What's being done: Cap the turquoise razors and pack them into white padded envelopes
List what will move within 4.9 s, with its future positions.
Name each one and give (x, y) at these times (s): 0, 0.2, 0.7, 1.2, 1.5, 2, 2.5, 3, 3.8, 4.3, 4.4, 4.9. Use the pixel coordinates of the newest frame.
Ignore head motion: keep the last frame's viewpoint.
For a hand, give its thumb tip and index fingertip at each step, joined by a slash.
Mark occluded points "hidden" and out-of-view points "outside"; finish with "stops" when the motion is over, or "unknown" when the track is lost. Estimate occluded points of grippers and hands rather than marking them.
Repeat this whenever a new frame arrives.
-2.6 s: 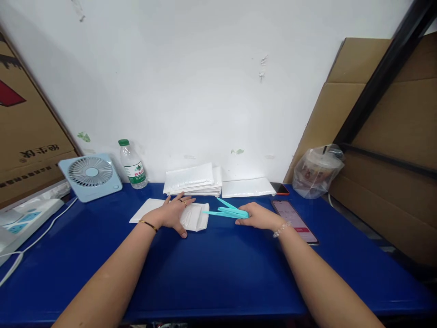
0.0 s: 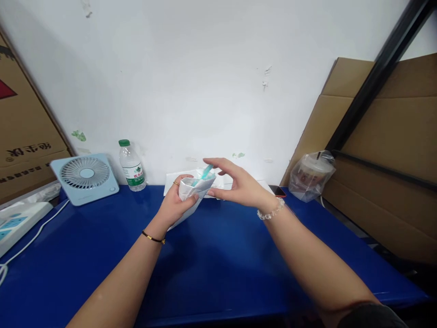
white padded envelope: (191, 193) (192, 201) (209, 185) (224, 207) (257, 180) (246, 187) stops
bunch of turquoise razors: (202, 176) (192, 181) hidden hidden hidden hidden hidden hidden hidden hidden hidden hidden
white padded envelope: (175, 179) (175, 179) (175, 179) (175, 179) (175, 179) (175, 179) (188, 175) (201, 198) (206, 198) (208, 186) (205, 184) (158, 167)
left hand: (199, 195)/(193, 179) (201, 198)/(192, 174) (215, 213)/(200, 180) (211, 218)/(222, 198) (210, 208)/(208, 195) (211, 214)/(210, 203) (203, 202)/(204, 199) (186, 190)/(192, 184) (202, 179)/(194, 168) (206, 165)/(196, 153) (203, 162)/(194, 150) (151, 140)/(151, 134)
right hand: (211, 193)/(204, 161) (197, 204)/(176, 165) (208, 181)/(220, 155) (236, 202)/(230, 202) (275, 172)/(273, 176) (263, 180)/(262, 182) (212, 175)/(216, 178) (227, 211)/(226, 204) (230, 243)/(223, 203) (219, 238)/(217, 200) (216, 235)/(215, 203) (228, 221)/(225, 218)

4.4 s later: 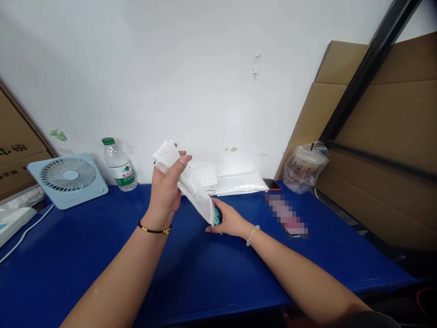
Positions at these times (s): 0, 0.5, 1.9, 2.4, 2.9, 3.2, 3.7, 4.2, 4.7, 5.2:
white padded envelope: (186, 182) (137, 167) (140, 225) stops
left hand: (186, 159)/(177, 147) (123, 136)/(125, 131) (202, 211)/(200, 214) (207, 208)/(205, 213) (204, 204)/(204, 205) (205, 208)/(203, 206) (203, 206)/(200, 211) (209, 216)/(206, 216) (204, 207)/(202, 208) (209, 215)/(207, 217)
right hand: (208, 232)/(206, 200) (220, 217)/(218, 215) (231, 206)/(228, 206) (229, 204)/(227, 205) (233, 200)/(231, 199) (231, 207)/(231, 207) (231, 206)/(234, 206) (229, 216)/(230, 214) (233, 206)/(234, 206) (233, 209)/(235, 211)

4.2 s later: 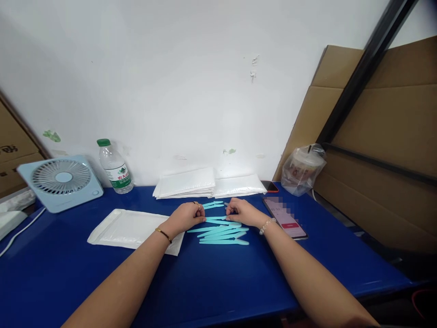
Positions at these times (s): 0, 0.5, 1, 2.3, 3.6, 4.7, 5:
left hand: (207, 220)/(204, 219) (202, 210)/(200, 211) (208, 218)/(205, 221) (205, 213)/(203, 210) (215, 228)/(212, 227) (216, 231)/(211, 227) (212, 228)/(209, 228)
right hand: (227, 219)/(229, 217) (231, 210)/(233, 210) (232, 212)/(233, 214) (232, 210)/(234, 209) (235, 226)/(235, 225) (241, 237)/(240, 230) (235, 230)/(238, 228)

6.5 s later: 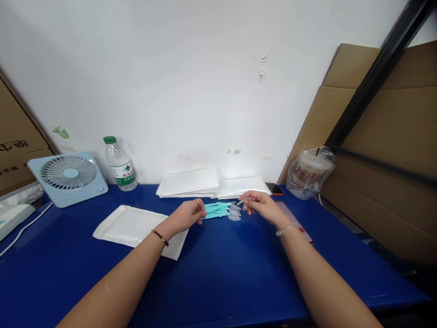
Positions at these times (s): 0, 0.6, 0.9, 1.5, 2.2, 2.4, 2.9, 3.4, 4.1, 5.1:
turquoise razor: (215, 210) hidden hidden hidden (221, 221) (221, 235) (220, 243) stops
turquoise razor: hidden hidden hidden hidden hidden hidden hidden (218, 215) (217, 237) (217, 237)
left hand: (207, 213)/(204, 215) (207, 208)/(205, 211) (207, 209)/(205, 213) (208, 208)/(206, 212) (214, 224)/(209, 228) (213, 228)/(210, 227) (208, 215)/(204, 221) (207, 215)/(206, 221) (213, 223)/(213, 221) (214, 225)/(211, 227)
right hand: (243, 202)/(240, 202) (239, 216)/(237, 216) (240, 221)/(237, 223) (240, 201)/(240, 202) (234, 213)/(235, 216) (234, 228)/(231, 226) (230, 233)/(228, 229) (241, 215)/(240, 215) (234, 223)/(233, 223) (232, 224)/(233, 225)

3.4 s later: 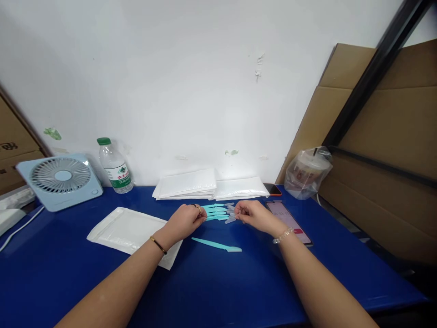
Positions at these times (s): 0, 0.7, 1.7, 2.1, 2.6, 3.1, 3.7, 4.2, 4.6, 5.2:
turquoise razor: (215, 218) (214, 240) stops
turquoise razor: hidden hidden (217, 227) (213, 235) stops
turquoise razor: hidden hidden hidden hidden (214, 219) (216, 228) (213, 231) stops
turquoise razor: hidden hidden hidden hidden hidden hidden (214, 215) (215, 219) (218, 226) (213, 226)
left hand: (204, 218)/(203, 224) (210, 226)/(211, 224) (211, 227)/(208, 229) (207, 219)/(205, 216) (204, 220)/(203, 222) (211, 227)/(208, 230) (206, 217)/(207, 214) (207, 218)/(206, 219) (211, 222)/(209, 219) (202, 215)/(201, 215)
right hand: (238, 217)/(237, 217) (231, 226)/(231, 225) (230, 226)/(231, 228) (240, 215)/(237, 214) (235, 218)/(236, 219) (230, 224)/(230, 226) (236, 215)/(236, 217) (230, 218)/(229, 219) (231, 218)/(230, 219) (235, 206)/(232, 207)

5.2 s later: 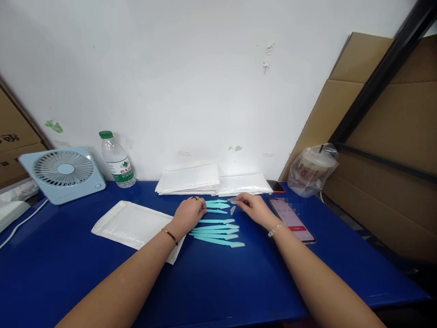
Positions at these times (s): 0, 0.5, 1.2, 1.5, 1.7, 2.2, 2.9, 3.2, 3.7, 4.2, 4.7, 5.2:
turquoise razor: hidden hidden (216, 206) (217, 209) (218, 210) (219, 218) stops
turquoise razor: hidden hidden hidden hidden hidden (218, 204) (217, 210) (218, 210) (219, 214) stops
turquoise razor: hidden hidden hidden hidden hidden (217, 201) (217, 201) (217, 201) (219, 201) (220, 207) (217, 211) (215, 213)
left hand: (205, 210)/(204, 210) (206, 207)/(206, 209) (208, 210)/(209, 208) (207, 209)/(207, 209) (206, 209)/(206, 210) (209, 211)/(210, 208) (206, 209)/(207, 210) (207, 210)/(207, 210) (211, 210)/(213, 201) (216, 234)/(217, 206) (205, 214)/(207, 206) (205, 216)/(202, 214)
right hand: (238, 202)/(236, 203) (238, 198)/(238, 202) (235, 209)/(231, 208) (237, 210)/(235, 211) (234, 210)/(232, 210) (240, 203)/(236, 203) (235, 209)/(234, 210) (229, 212)/(228, 211) (236, 202)/(230, 200) (230, 210)/(226, 207) (238, 212)/(232, 210) (230, 212)/(227, 213)

